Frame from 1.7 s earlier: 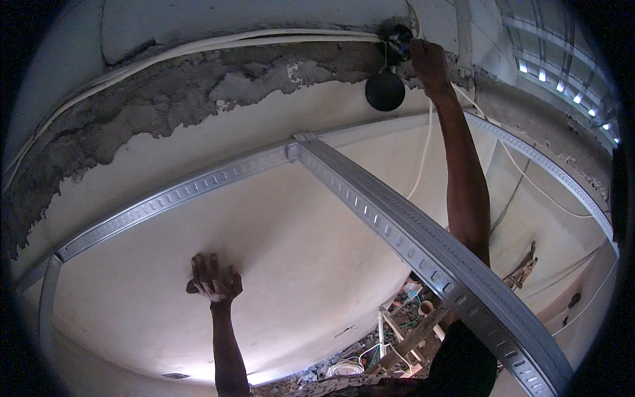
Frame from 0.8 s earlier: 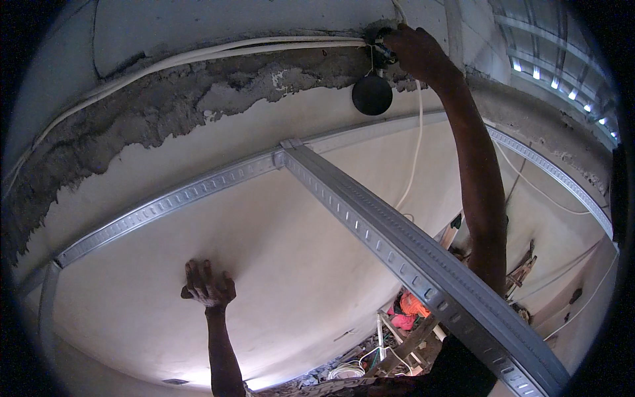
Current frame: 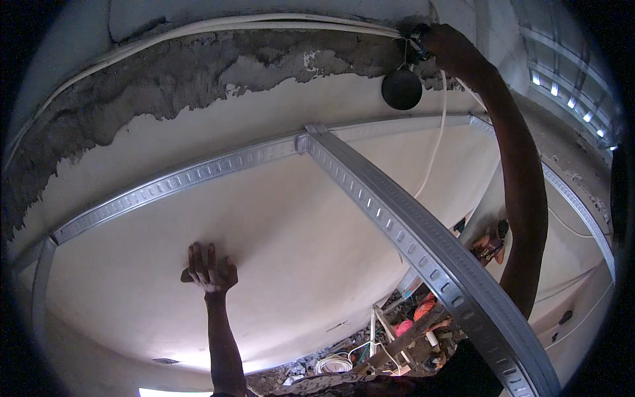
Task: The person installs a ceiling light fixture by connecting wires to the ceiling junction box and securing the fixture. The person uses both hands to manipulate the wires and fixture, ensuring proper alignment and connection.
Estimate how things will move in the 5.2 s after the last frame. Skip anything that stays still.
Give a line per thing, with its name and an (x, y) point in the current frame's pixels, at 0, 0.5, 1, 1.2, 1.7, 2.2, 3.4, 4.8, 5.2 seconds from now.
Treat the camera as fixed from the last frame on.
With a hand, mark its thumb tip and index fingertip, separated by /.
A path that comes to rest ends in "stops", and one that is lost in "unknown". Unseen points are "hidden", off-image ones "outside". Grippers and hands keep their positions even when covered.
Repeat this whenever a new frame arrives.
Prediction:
right hand: (429, 54)/(418, 42) (437, 49)/(424, 40) (465, 42)/(458, 30) (478, 118)/(475, 111) (406, 179)/(409, 173) (450, 54)/(449, 45) (435, 50)/(435, 49) (420, 26)/(423, 25) (429, 39)/(437, 40)

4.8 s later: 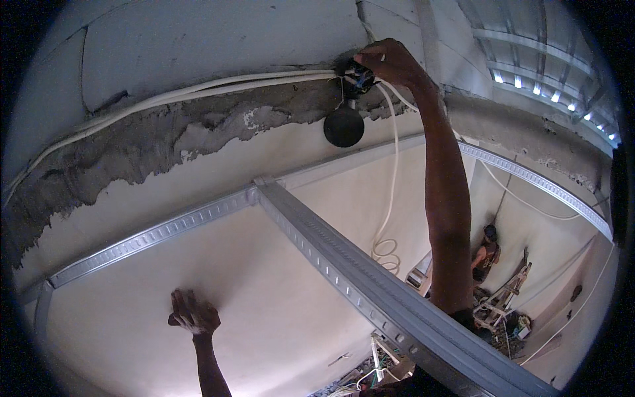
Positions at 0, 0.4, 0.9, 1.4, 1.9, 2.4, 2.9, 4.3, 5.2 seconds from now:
right hand: (355, 60)/(361, 57) (366, 71)/(375, 70) (365, 76)/(368, 71) (373, 79)/(373, 77) (402, 75)/(402, 75) (383, 89)/(388, 80) (380, 86)/(383, 81) (387, 82)/(390, 78) (368, 78)/(373, 75)

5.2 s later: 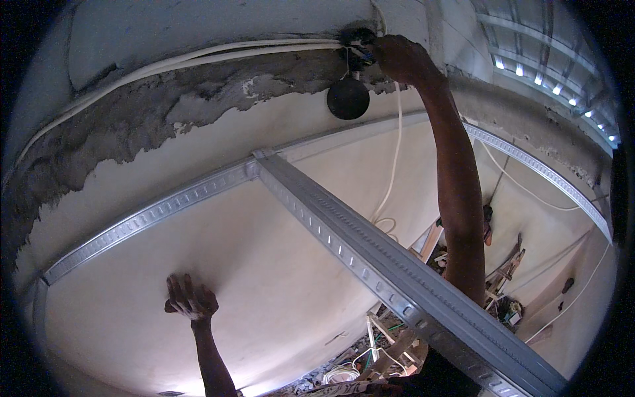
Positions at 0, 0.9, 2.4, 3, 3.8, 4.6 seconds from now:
right hand: (371, 50)/(376, 47) (372, 45)/(378, 49) (381, 55)/(374, 48) (369, 30)/(365, 30) (380, 40)/(359, 35) (389, 32)/(381, 32)

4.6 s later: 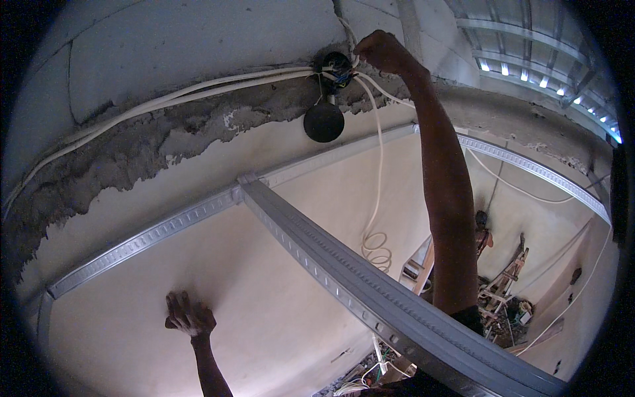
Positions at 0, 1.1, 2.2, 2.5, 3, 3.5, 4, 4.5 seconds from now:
right hand: (366, 52)/(358, 52) (337, 57)/(357, 65) (354, 72)/(354, 64) (358, 75)/(356, 71) (362, 78)/(360, 77) (364, 70)/(367, 68) (364, 66)/(367, 64) (346, 68)/(353, 68)

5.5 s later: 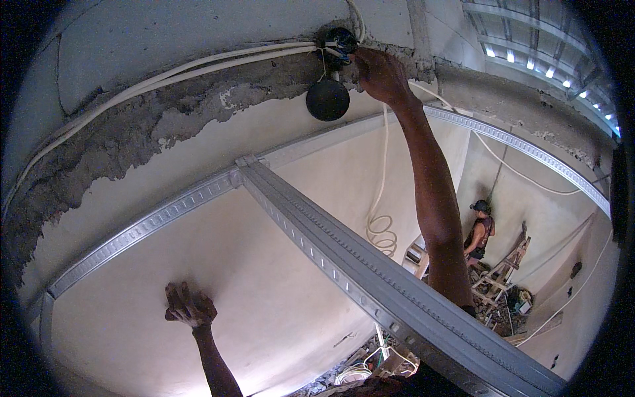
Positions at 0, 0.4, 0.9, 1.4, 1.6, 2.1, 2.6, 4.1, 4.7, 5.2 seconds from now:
right hand: (358, 60)/(354, 56) (367, 55)/(365, 48) (365, 51)/(363, 44) (362, 53)/(357, 42) (359, 51)/(353, 39) (364, 43)/(363, 33) (367, 40)/(367, 30) (358, 40)/(360, 35) (364, 46)/(368, 43) (350, 41)/(359, 41)

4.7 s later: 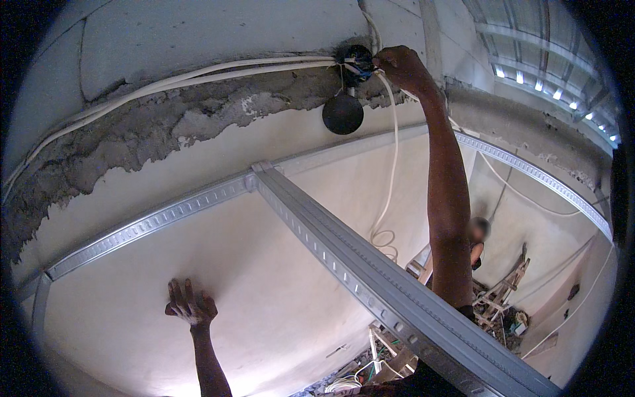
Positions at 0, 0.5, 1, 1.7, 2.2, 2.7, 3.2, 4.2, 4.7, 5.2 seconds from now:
right hand: (381, 63)/(385, 61) (368, 58)/(377, 58) (373, 64)/(377, 63) (381, 72)/(383, 72) (372, 59)/(379, 58) (374, 64)/(380, 57) (373, 80)/(374, 76) (385, 63)/(380, 61) (384, 76)/(382, 70) (373, 55)/(377, 53)

